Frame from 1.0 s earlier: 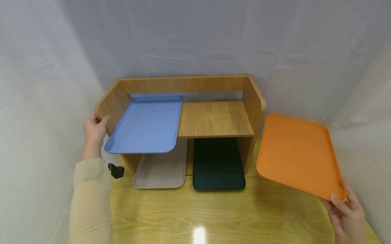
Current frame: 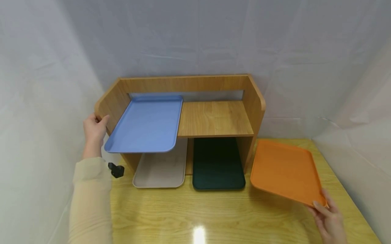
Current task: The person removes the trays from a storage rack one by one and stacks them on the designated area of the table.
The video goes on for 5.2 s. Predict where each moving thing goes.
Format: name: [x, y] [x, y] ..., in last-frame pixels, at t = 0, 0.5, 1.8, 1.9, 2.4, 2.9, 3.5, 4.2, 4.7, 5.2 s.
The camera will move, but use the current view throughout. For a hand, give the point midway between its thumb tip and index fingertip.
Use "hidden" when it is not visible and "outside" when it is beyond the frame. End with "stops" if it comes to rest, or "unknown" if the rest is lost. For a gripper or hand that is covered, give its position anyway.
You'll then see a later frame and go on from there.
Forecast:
orange tray: [286, 171] [284, 175] [285, 172] [286, 172] [286, 172] [284, 171] [282, 168] stops
right hand: [309, 193] [306, 194] [310, 191] [311, 192] [310, 194] [307, 194] [305, 189] [301, 189] stops

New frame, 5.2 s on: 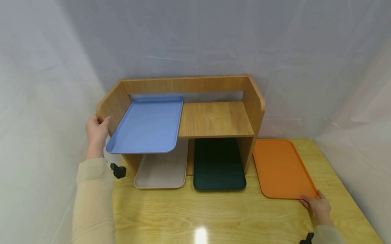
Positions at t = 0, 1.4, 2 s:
right hand: [301, 191] [295, 183] [269, 170]

